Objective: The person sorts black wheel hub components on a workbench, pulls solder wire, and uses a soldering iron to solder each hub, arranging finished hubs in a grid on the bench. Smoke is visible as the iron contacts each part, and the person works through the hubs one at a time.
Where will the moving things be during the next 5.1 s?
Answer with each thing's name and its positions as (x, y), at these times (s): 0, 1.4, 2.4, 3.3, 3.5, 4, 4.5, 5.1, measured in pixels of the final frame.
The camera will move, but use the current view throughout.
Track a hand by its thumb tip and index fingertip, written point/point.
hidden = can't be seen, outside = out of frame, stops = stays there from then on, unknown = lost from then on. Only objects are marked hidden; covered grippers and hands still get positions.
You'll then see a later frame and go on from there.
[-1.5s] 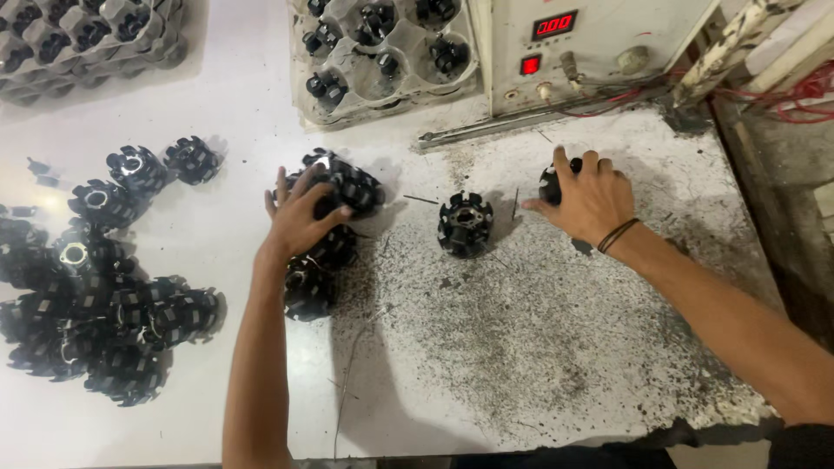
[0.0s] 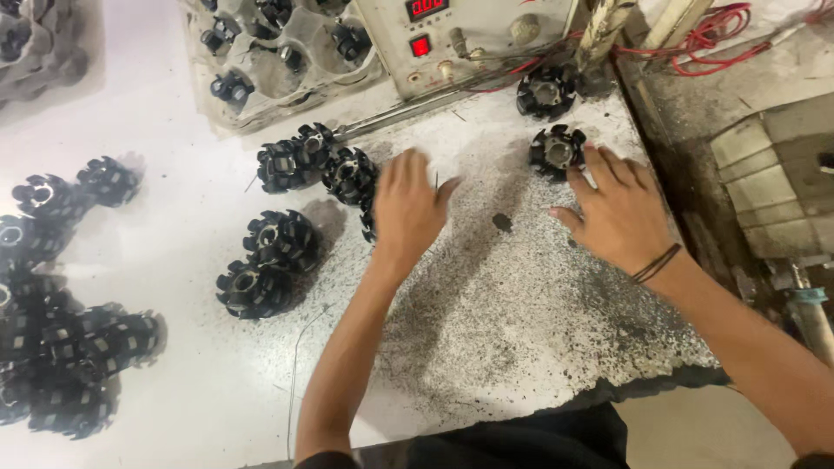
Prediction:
black wheel hub: (546, 91) (534, 102) (478, 182) (440, 170) stops
left hand: (462, 178)/(427, 154) (544, 127)/(534, 101) (525, 234)/(479, 185) (622, 289)/(631, 245) (593, 308)/(583, 222) (600, 363)/(616, 293) (585, 342)/(597, 317) (555, 350)/(548, 294)
right hand: (553, 210)/(572, 168) (593, 119)/(579, 102) (589, 197)/(584, 166) (638, 311)/(674, 254) (618, 303)/(660, 244) (634, 344)/(656, 296) (660, 332)/(652, 310) (569, 336)/(562, 318)

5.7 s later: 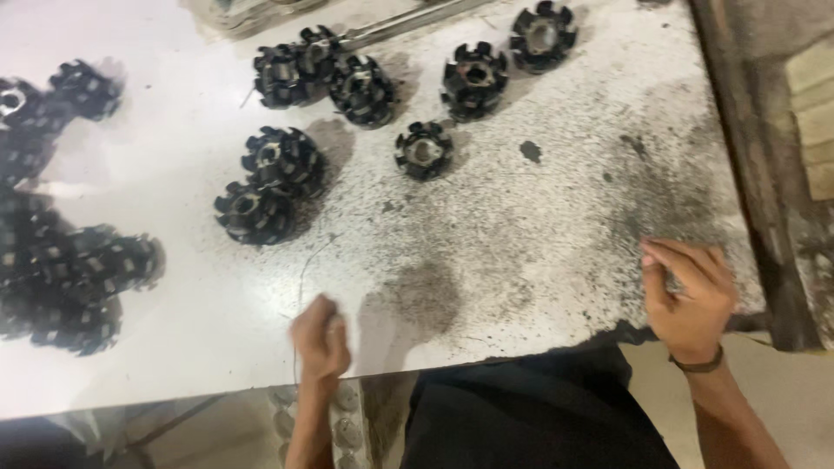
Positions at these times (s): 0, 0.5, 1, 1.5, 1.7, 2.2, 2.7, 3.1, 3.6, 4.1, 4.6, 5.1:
black wheel hub: (474, 76) (474, 76) (474, 76) (473, 72) (549, 129) outside stops
black wheel hub: (542, 35) (542, 35) (542, 35) (543, 43) (572, 35) (599, 75) (609, 74) (621, 64) stops
black wheel hub: (473, 90) (473, 90) (473, 90) (473, 90) (473, 90) (473, 90) (472, 95) (619, 149) (626, 130) (632, 132) (647, 125) (647, 125)
black wheel hub: (422, 150) (422, 150) (422, 150) (422, 150) (422, 150) (422, 150) (422, 150) (422, 150) (427, 147) (659, 217) (660, 198) (652, 198)
black wheel hub: (362, 90) (362, 90) (362, 90) (362, 90) (362, 90) (362, 90) (362, 90) (362, 90) (362, 90) (362, 90) (362, 90) (481, 157)
left hand: (336, 320)/(333, 321) outside (1, 276)/outside (491, 102)/(469, 75) (543, 172)/(538, 133) (610, 33)/outside (493, 123)/(481, 62) (610, 136)/(606, 86) (461, 155)/(428, 136) (625, 174)/(626, 138) (492, 81)/(463, 46) (494, 187)/(491, 171)

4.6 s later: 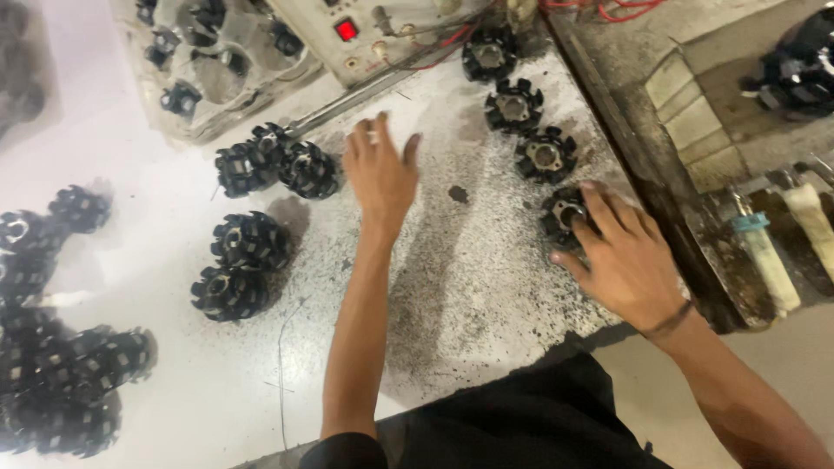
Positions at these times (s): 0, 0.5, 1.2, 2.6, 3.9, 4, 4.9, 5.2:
black wheel hub: (569, 215) (568, 216) (616, 282) (596, 276) stops
black wheel hub: (309, 169) (409, 208) (571, 214) hidden hidden (577, 210) stops
black wheel hub: hidden (377, 204) (393, 209) (465, 179) (460, 134) stops
black wheel hub: hidden hidden hidden (266, 183) (457, 210) (467, 209) (506, 255) (505, 242)
black wheel hub: (271, 143) (271, 143) (271, 143) (271, 143) (271, 143) (271, 143) (482, 188) (481, 186)
left hand: (414, 139)/(381, 117) (431, 230)/(425, 217) (565, 249)/(565, 217) (443, 157)/(432, 133) (458, 210)/(434, 159) (368, 152)/(331, 138) (481, 234)/(483, 197) (439, 217)/(427, 179)
right hand: (559, 258)/(579, 224) (560, 252)/(578, 228) (591, 308)/(613, 286) (492, 190)/(478, 166) (491, 188)/(471, 156) (487, 232)/(480, 200) (519, 285)/(519, 254) (512, 284)/(521, 249)

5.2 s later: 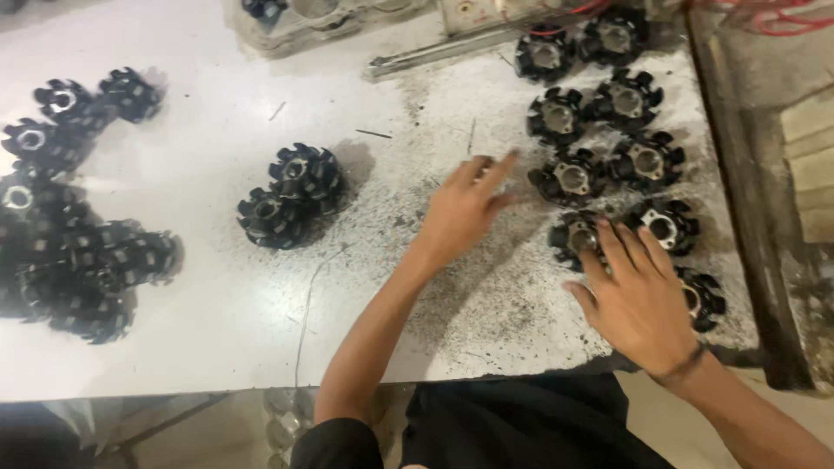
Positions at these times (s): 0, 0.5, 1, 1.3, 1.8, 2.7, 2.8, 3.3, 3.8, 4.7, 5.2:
black wheel hub: (580, 240) (579, 240) (590, 318) (600, 305) stops
black wheel hub: (305, 176) (366, 181) (584, 243) stops
black wheel hub: hidden hidden (372, 189) (372, 189) (466, 219) (487, 138) (487, 134) (488, 125) stops
black wheel hub: hidden hidden hidden hidden (365, 193) (478, 68) stops
black wheel hub: (272, 216) (272, 216) (272, 216) (272, 216) (272, 216) (272, 216) (272, 216) (273, 209) (485, 204) (498, 183) (498, 181)
black wheel hub: hidden hidden hidden hidden hidden hidden hidden hidden (296, 216) (384, 220) (498, 254)
left hand: (514, 197)/(514, 153) (395, 199)/(372, 187) (570, 277)/(572, 245) (544, 262)/(543, 224) (469, 253)/(462, 215) (485, 97)/(482, 69) (486, 91)/(481, 65) (303, 215)/(272, 205) (499, 213)/(489, 185) (409, 236)/(390, 233) (348, 219)/(322, 209)
right hand: (572, 284)/(590, 251) (574, 278)/(587, 250) (582, 363)/(602, 326) (576, 330)/(609, 311) (482, 275)/(487, 230) (477, 177)/(486, 137) (474, 160)/(488, 119) (486, 176)/(502, 139) (505, 206)/(501, 180) (495, 220)/(515, 195) (496, 291)/(508, 261)

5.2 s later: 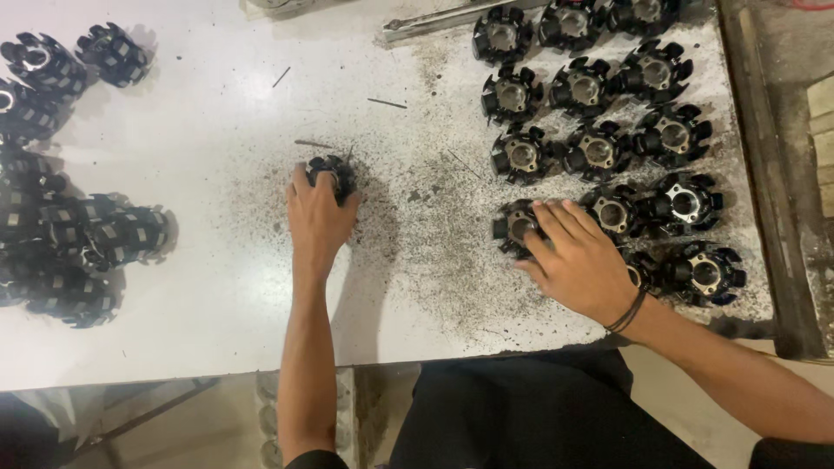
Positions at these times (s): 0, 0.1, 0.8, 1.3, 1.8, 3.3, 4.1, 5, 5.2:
black wheel hub: (521, 228) (527, 219) (544, 280) stops
black wheel hub: (330, 179) (347, 180) (537, 215) (533, 215) stops
black wheel hub: hidden hidden hidden (134, 220) (192, 176) (455, 122) (452, 110) stops
black wheel hub: hidden hidden hidden hidden hidden (315, 110) (449, 180) (464, 233) (465, 233)
black wheel hub: hidden hidden hidden hidden hidden (311, 184) (311, 184) (459, 171) (460, 170)
black wheel hub: hidden hidden hidden (72, 228) (124, 207) (164, 152) stops
left hand: (356, 194)/(329, 182) (382, 198)/(355, 193) (521, 252)/(526, 215) (154, 228)/(129, 233) (215, 181)/(187, 183) (452, 82)/(448, 56) (444, 203)/(429, 172) (443, 200)/(441, 167) (226, 144)/(168, 134)
right hand: (518, 267)/(530, 236) (523, 256)/(534, 219) (542, 315)/(558, 285) (497, 254)/(504, 220) (361, 179)/(361, 158) (449, 152)/(459, 125) (465, 163)/(469, 135) (466, 269)/(482, 239) (461, 267)/(475, 241)

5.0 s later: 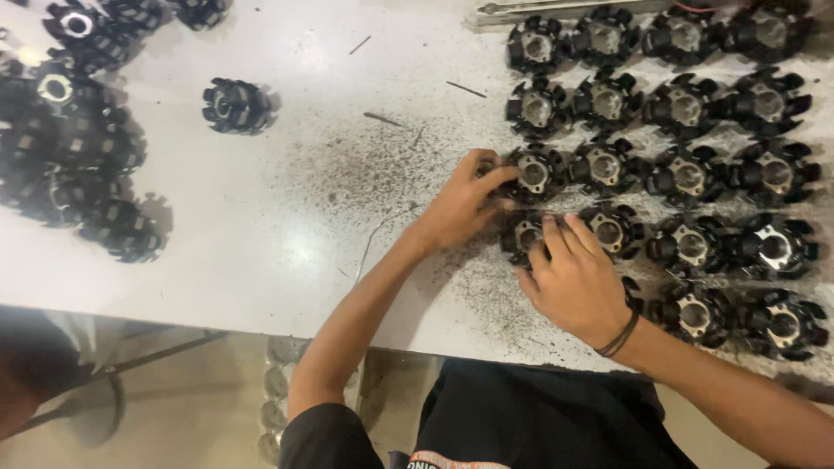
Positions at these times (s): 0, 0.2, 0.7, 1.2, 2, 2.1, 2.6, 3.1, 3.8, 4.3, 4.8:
black wheel hub: (236, 106) (234, 102) (343, 121) (528, 308) (532, 302) stops
black wheel hub: hidden hidden hidden (360, 132) (360, 132) (360, 132) (360, 132) (360, 132) (360, 132) (368, 115) (460, 85)
thin solder wire: (367, 245) (367, 245) (367, 245) (367, 245) (376, 206) (358, 201) (325, 245) (334, 285) (329, 252) (337, 250) (331, 260)
left hand: (508, 199)/(513, 164) (296, 104)/(242, 85) (348, 143)/(333, 121) (509, 318)/(518, 288) (364, 219)/(366, 207) (349, 209)/(349, 209) (313, 289)/(317, 288) (308, 346)/(319, 346) (306, 313)/(313, 299) (317, 312)/(325, 298) (141, 206)/(68, 210)
right hand: (521, 275)/(543, 246) (517, 271)/(536, 248) (519, 276)/(538, 251) (536, 331)/(537, 298) (388, 198)/(388, 196) (375, 189)/(377, 182) (348, 198)/(355, 204) (358, 197)/(366, 210) (348, 160)/(353, 165) (381, 158)/(358, 120) (461, 135)/(475, 101)

